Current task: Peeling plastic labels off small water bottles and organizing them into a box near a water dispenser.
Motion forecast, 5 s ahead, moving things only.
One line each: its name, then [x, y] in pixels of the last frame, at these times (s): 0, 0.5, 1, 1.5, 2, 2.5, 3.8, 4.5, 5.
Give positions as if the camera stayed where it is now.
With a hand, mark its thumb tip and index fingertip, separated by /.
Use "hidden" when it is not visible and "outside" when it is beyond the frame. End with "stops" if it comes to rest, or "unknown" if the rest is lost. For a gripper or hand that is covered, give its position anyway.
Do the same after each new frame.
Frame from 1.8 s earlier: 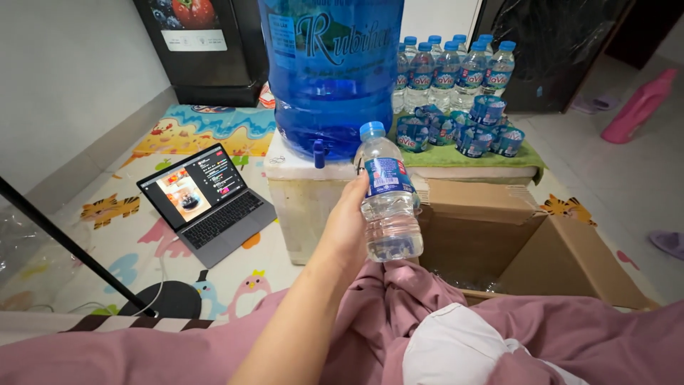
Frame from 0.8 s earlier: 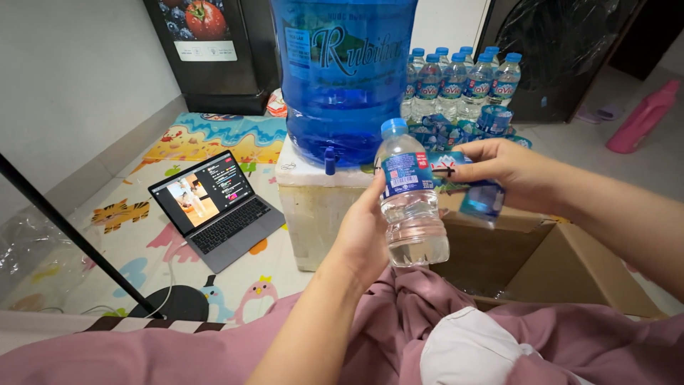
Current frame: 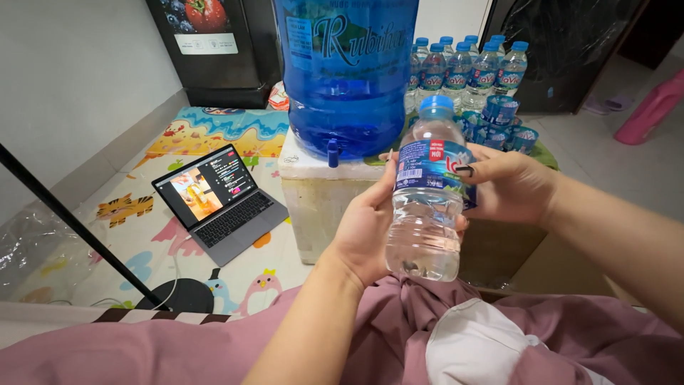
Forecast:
small filled water bottle: [430, 190] [426, 192] [427, 194] [422, 196] [426, 172] [414, 168] [386, 157] [374, 160] [374, 163]
blue LaVie plastic label: [433, 168] [431, 168] [432, 169] [431, 175] [432, 154] [423, 150] [410, 151] [387, 147] [382, 149]
left hand: [392, 156]/[458, 186] [389, 158]/[456, 189] [395, 161]/[457, 193] [383, 173]/[423, 201] [457, 205]/[410, 168] [428, 194]/[414, 178] [382, 180]/[381, 176] [347, 182]/[382, 164] [338, 185]/[390, 162]
right hand: [462, 176]/[421, 157] [458, 178]/[413, 154] [455, 176]/[405, 152] [443, 179]/[422, 158] [424, 155]/[424, 140] [432, 160]/[440, 130] [471, 155]/[460, 150] [438, 146]/[438, 146] [430, 148]/[428, 146]

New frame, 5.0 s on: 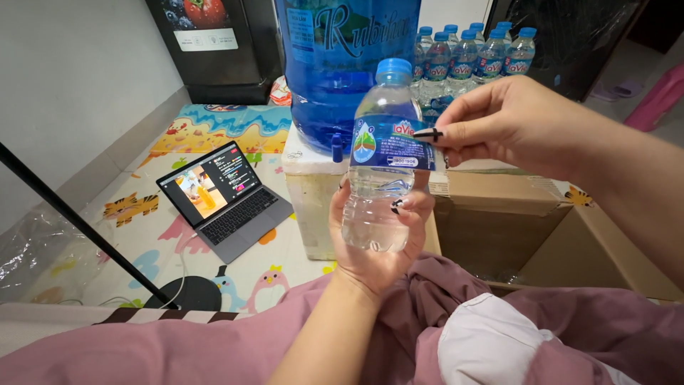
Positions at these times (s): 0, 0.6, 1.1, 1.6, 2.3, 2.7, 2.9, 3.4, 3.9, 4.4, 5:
small filled water bottle: [383, 158] [379, 148] [376, 146] [380, 145] [411, 187] [421, 195] [426, 195] [422, 198] [434, 194] [483, 168] [473, 130]
blue LaVie plastic label: [390, 143] [386, 129] [379, 129] [380, 131] [411, 174] [421, 182] [424, 181] [421, 184] [434, 182] [483, 142] [470, 130]
left hand: [346, 181]/[399, 157] [340, 175]/[412, 146] [335, 173]/[408, 150] [337, 174]/[413, 152] [406, 157]/[434, 154] [439, 187]/[434, 171] [456, 188]/[443, 171] [466, 188]/[442, 181] [442, 175]/[425, 171] [436, 176]/[530, 183] [514, 151]/[453, 150]
right hand: [440, 141]/[438, 139] [431, 126]/[429, 127] [426, 123]/[425, 123] [423, 125]/[388, 105] [426, 163]/[406, 144] [435, 171]/[429, 133] [432, 167]/[415, 142] [419, 173]/[416, 138] [443, 161]/[427, 148] [531, 133]/[445, 133] [494, 204]/[483, 169]

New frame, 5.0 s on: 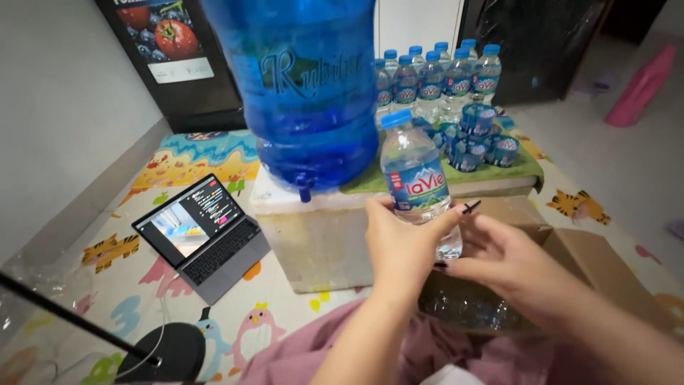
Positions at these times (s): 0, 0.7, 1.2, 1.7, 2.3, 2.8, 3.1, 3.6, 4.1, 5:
small filled water bottle: [418, 186] [420, 64] [397, 83] [392, 96] [387, 104] stops
blue LaVie plastic label: [417, 184] [420, 71] [398, 87] [392, 101] [387, 110] stops
left hand: [461, 211]/[402, 205] [429, 86]/[402, 80] [405, 100]/[377, 100] [390, 104]/[376, 107] [406, 134]/[386, 117] [442, 235]/[452, 223] [449, 276]/[448, 273] [455, 292]/[444, 299] [461, 297]/[447, 304] [426, 253]/[393, 241]
right hand: [449, 266]/[439, 220] [421, 104]/[425, 98] [406, 103]/[409, 101] [394, 110]/[398, 110] [456, 157]/[457, 141] [504, 269]/[490, 271] [484, 293]/[473, 291] [466, 309]/[459, 303] [462, 319]/[456, 314] [469, 249]/[464, 247]

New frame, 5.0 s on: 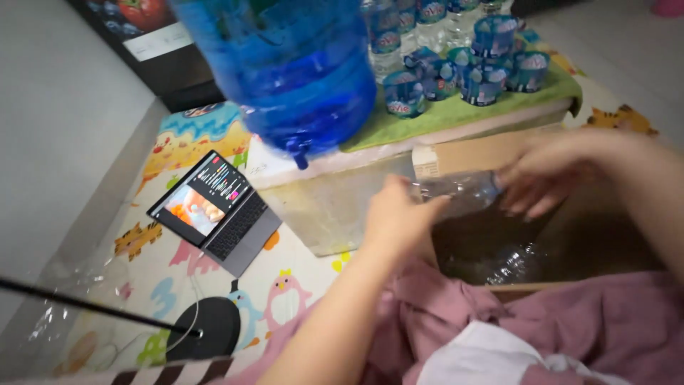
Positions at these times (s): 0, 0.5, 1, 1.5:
empty clear bottle with blue cap: [454, 194] [375, 224] [377, 243] [374, 247]
left hand: [450, 201]/[410, 192] [386, 294]/[353, 250] [365, 192]/[366, 163] [369, 188]/[343, 189]
right hand: [501, 188]/[494, 187] [389, 225]/[380, 175] [382, 250]/[373, 184] [375, 255]/[371, 197]

